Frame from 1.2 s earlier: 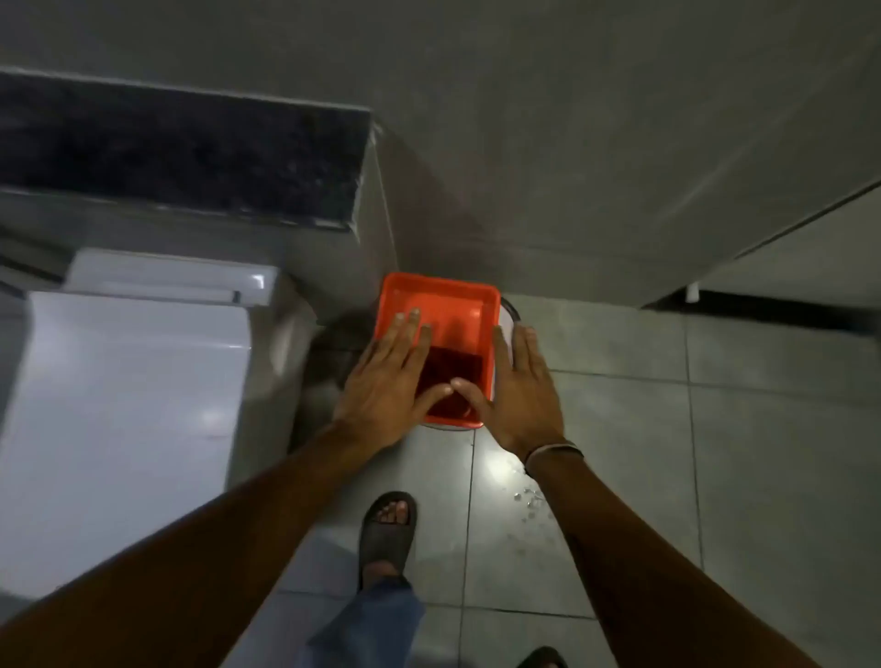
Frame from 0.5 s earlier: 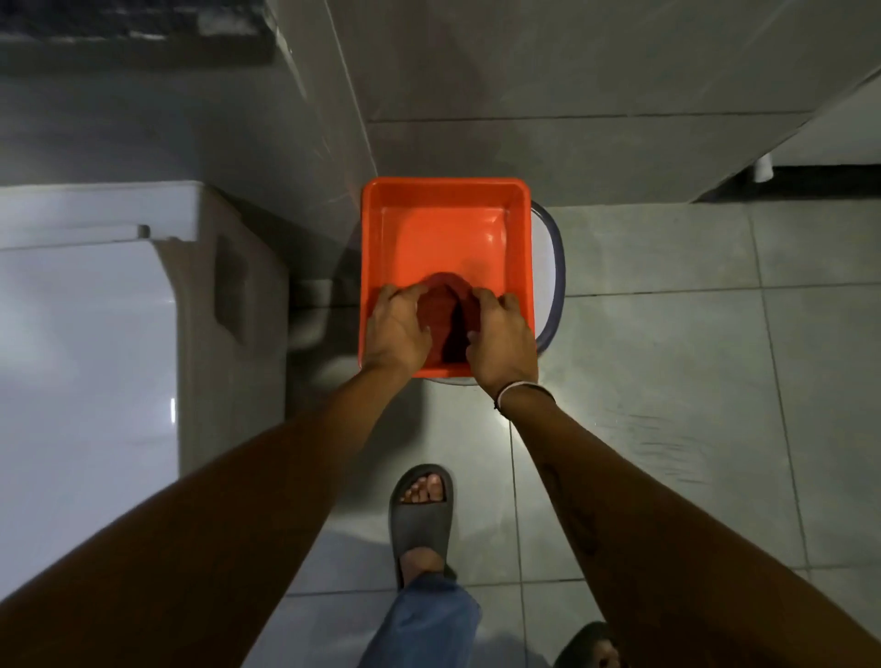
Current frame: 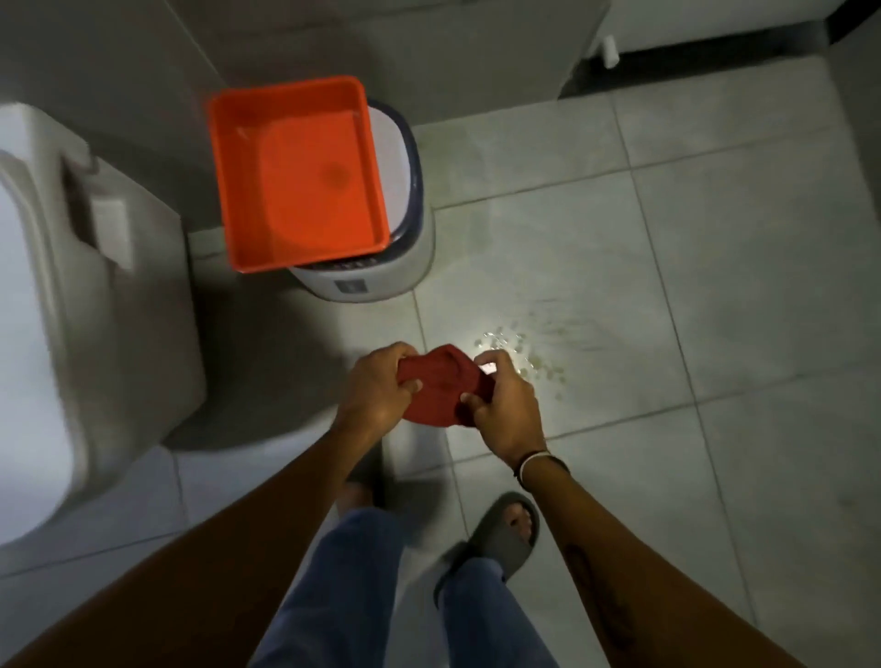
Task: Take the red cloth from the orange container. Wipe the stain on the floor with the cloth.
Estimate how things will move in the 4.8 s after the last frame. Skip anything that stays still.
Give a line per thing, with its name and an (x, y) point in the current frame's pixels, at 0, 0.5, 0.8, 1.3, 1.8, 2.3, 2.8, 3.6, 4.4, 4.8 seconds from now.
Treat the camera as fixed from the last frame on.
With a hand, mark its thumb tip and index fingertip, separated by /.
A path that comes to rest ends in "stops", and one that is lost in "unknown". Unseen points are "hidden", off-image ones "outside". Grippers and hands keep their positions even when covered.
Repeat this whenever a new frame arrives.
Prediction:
red cloth: (443, 386) (504, 433) (510, 417) (515, 393) (501, 380) (513, 370) (503, 369) (581, 304) (520, 339) (516, 245)
left hand: (420, 385)/(419, 360) (489, 432)/(488, 412) (457, 426)/(464, 385) (462, 434)/(460, 368) (468, 434)/(457, 365) (472, 402)/(447, 335) (474, 399)/(449, 332) (470, 397)/(449, 328) (486, 364)/(459, 300) (487, 361)/(458, 296)
right hand: (471, 400)/(476, 368) (521, 451)/(532, 423) (483, 418)/(512, 400) (480, 405)/(504, 383) (473, 390)/(497, 367) (495, 386)/(518, 361) (478, 382)/(496, 354) (552, 296)/(584, 284) (499, 357)/(509, 325) (495, 253)/(511, 228)

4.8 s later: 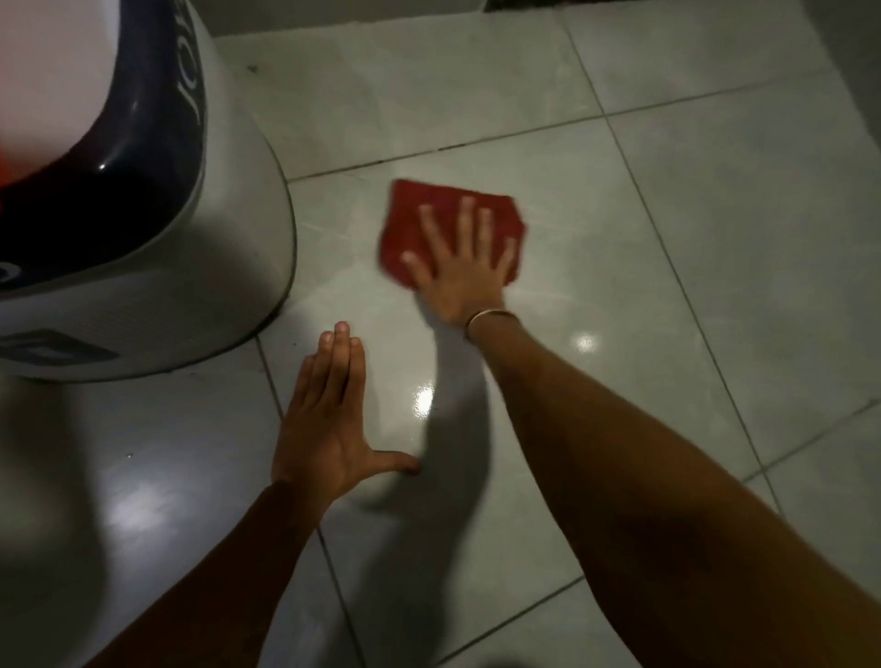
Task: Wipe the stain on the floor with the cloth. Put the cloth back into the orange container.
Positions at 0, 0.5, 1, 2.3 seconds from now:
red cloth: (452, 237) (547, 348) (573, 424) outside
left hand: (424, 467)/(352, 340) (419, 468)/(349, 366) (400, 515)/(368, 452) outside
right hand: (415, 253)/(438, 208) (494, 396)/(514, 349) (525, 439)/(556, 395) outside

